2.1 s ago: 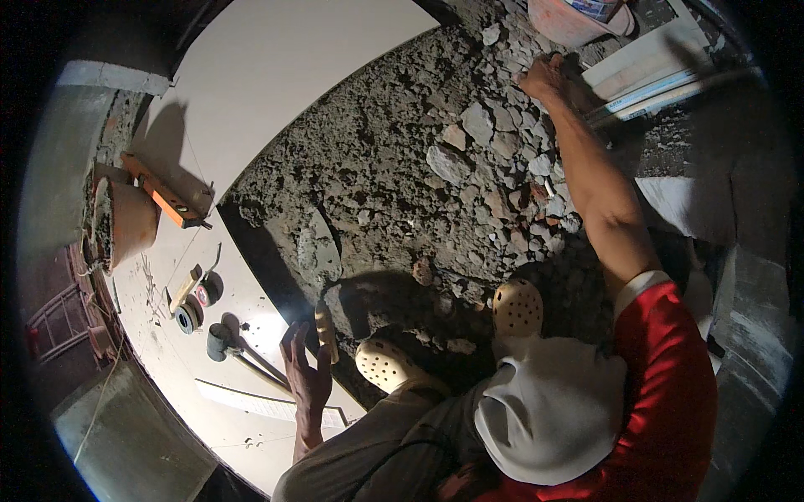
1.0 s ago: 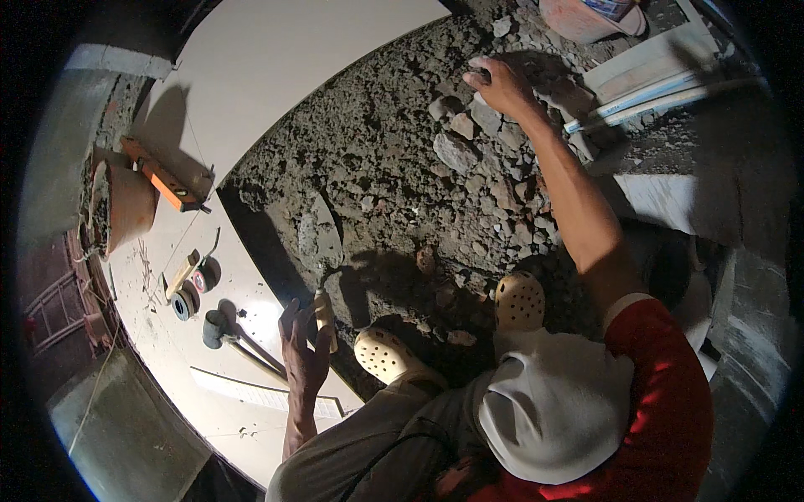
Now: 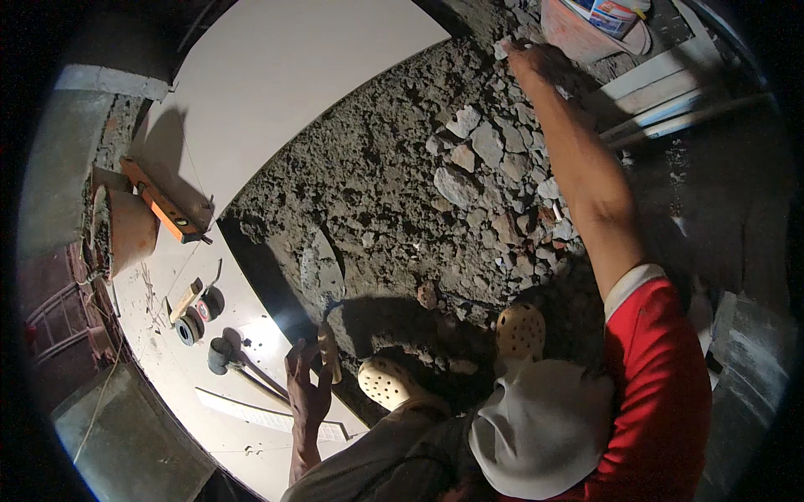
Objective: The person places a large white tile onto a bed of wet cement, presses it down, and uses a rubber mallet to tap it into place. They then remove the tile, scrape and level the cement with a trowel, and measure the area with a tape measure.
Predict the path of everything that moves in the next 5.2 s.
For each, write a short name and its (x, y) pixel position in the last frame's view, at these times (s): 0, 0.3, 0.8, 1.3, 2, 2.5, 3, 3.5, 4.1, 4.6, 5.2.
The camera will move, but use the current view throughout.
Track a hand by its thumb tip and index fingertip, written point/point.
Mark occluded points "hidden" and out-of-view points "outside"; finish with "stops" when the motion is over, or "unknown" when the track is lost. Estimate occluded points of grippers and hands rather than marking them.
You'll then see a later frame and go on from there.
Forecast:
small grey stone: (502, 49) (510, 51) (490, 99) (477, 101) stops
whitish stone chunk: (549, 188) (549, 188) (549, 188) (549, 188) (542, 188) (513, 89) (501, 100) stops
left hand: (327, 369)/(318, 348) (327, 370)/(317, 350) (327, 365)/(316, 343) (325, 366)/(316, 346) (331, 366)/(319, 345) (330, 363)/(319, 342) (326, 361)/(319, 340) (321, 353)/(311, 334) stops
right hand: (501, 45)/(519, 52) (510, 49)/(511, 56) (477, 99)/(482, 88) (555, 135)/(570, 131) (531, 181)/(549, 160) (510, 77)/(522, 82) (493, 95)/(499, 86) (554, 160)/(566, 139) (553, 171)/(567, 154) (585, 142)/(606, 140) (589, 146)/(606, 137)

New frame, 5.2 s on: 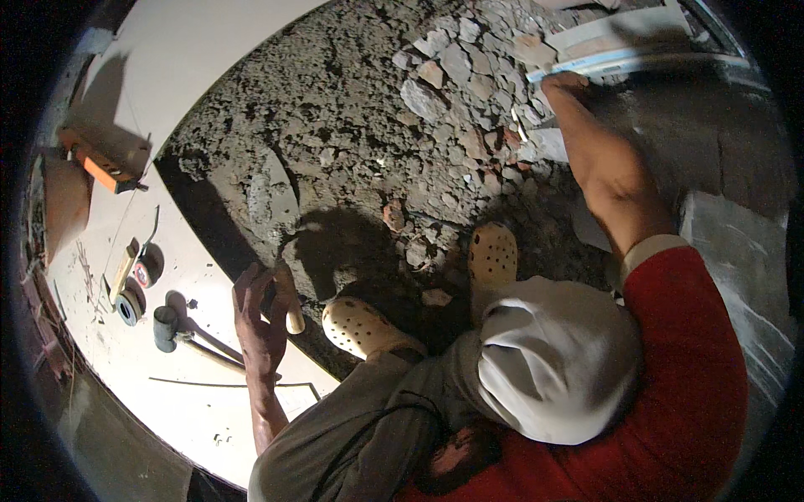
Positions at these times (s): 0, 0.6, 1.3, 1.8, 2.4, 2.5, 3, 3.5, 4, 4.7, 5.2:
small white plastic bucket: (625, 220) (625, 220) (625, 220) (625, 220) (625, 220) (628, 222) (590, 300) (587, 368) (635, 377) (633, 349) (642, 349)
pale beige stone: hidden hidden (548, 151) (509, 140) stops
left hand: (279, 297)/(269, 273) (282, 276)/(269, 253) (320, 240)/(316, 212) (319, 279)/(322, 248) (595, 232)/(585, 206) (600, 229)/(589, 207) (520, 238)/(545, 218) (520, 224)/(537, 211) (514, 215)/(537, 205) (504, 224)/(525, 207) (510, 223)/(522, 208)
right hand: (546, 84)/(562, 78) (545, 89)/(559, 78) (549, 157)/(556, 153) (533, 200)/(538, 190) (606, 259)/(595, 252) (618, 253)/(607, 248) (598, 331)/(598, 317) (590, 397)/(577, 392) (628, 409)/(624, 403) (636, 347)/(636, 350) (590, 173)/(594, 162)

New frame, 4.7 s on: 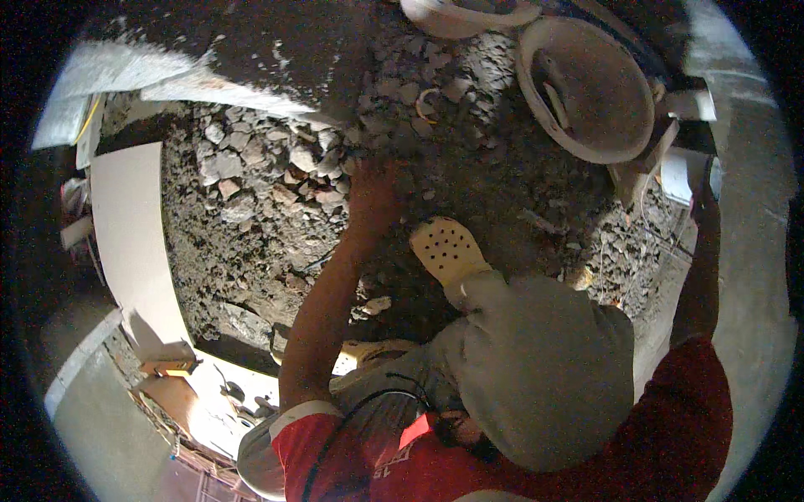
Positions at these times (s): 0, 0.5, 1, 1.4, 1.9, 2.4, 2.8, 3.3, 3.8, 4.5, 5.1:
left hand: (400, 191)/(400, 161) (387, 196)/(387, 172) (355, 190)/(343, 166) (377, 157)/(366, 131) (398, 130)/(397, 103) (408, 166)/(402, 134) (397, 183)/(403, 160) (385, 183)/(365, 149) (388, 206)/(377, 171) (394, 244)/(391, 227) (344, 222)/(336, 195)
right hand: (691, 170)/(695, 172) (413, 70)/(413, 52) (383, 102)/(369, 82) (418, 77)/(405, 57) (441, 86)/(434, 65) (464, 119)/(469, 93) (436, 187)/(430, 167) (463, 141)/(465, 116) (446, 167)/(448, 141) (400, 200)/(392, 165) (350, 182)/(343, 155)

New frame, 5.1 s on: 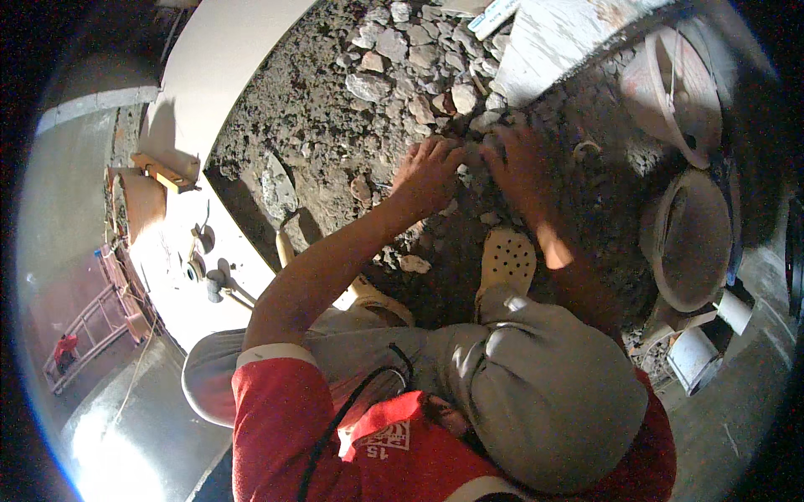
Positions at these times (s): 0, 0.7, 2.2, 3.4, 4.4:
left hand: (443, 175)/(456, 149) (470, 147)/(476, 122) (412, 88)/(405, 79) (466, 168)/(480, 147) (455, 159)/(458, 137)
right hand: (484, 150)/(495, 126) (490, 167)/(501, 136) (455, 90)/(459, 71) (577, 198)/(582, 179) (518, 165)/(525, 147)

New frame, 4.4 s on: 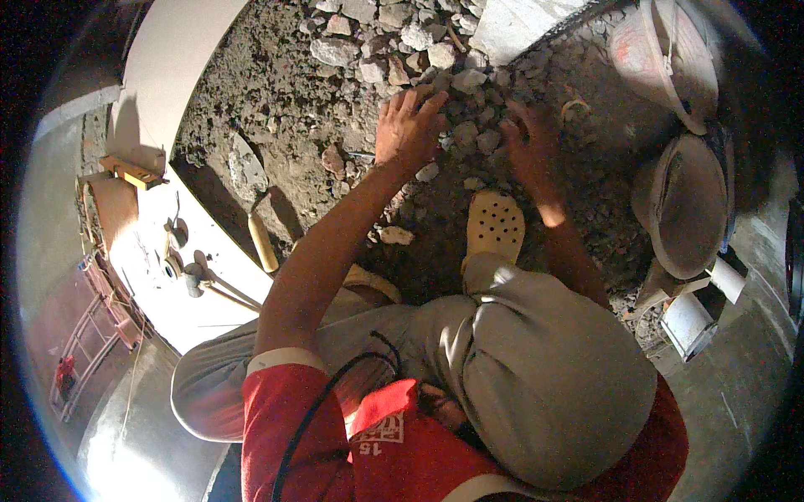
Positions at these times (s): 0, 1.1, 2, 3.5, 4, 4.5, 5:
pink and black tape measure: (176, 236) (176, 236) (176, 236) (178, 246) (275, 253) (359, 240) (305, 267)
left hand: (433, 121)/(435, 97) (459, 153)/(466, 127) (452, 161)/(464, 138) (185, 222)/(184, 236) (326, 246)/(299, 210) (380, 240)/(387, 225) (329, 248)/(325, 240)
right hand: (501, 125)/(508, 106) (508, 146)/(505, 130) (501, 144)/(499, 129) (526, 185)/(525, 171) (338, 164)/(337, 152) (398, 241)/(395, 234) (408, 186)/(406, 176)

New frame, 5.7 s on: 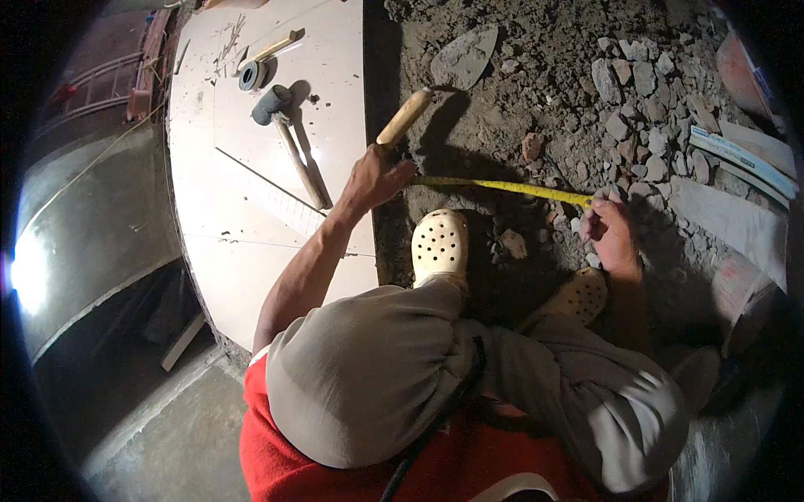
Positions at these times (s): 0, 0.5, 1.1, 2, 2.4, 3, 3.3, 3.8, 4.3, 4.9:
pink and black tape measure: (392, 178) (349, 174) (342, 162) (336, 173) (360, 166) (363, 167) (362, 170) (357, 185) (315, 209) (326, 213)
rough white stone: (657, 141) (657, 141) (657, 141) (657, 141) (657, 141) (657, 141) (657, 141) (657, 141) (656, 142) (677, 150)
left hand: (411, 165)/(393, 150) (348, 178)/(342, 178) (348, 165)/(344, 157) (348, 173)/(339, 167) (331, 176)/(322, 174) (332, 174)/(319, 175) (332, 176)/(319, 176) (329, 192)/(325, 193) (326, 214)/(324, 212) (333, 221)/(330, 218)
right hand: (598, 201)/(595, 199) (658, 202)/(652, 199) (684, 220)/(677, 203) (674, 207)/(672, 193) (669, 201)/(670, 200) (663, 191)/(664, 199) (659, 183)/(658, 193) (663, 221)/(675, 229) (650, 153)/(662, 139) (684, 154)/(688, 145)

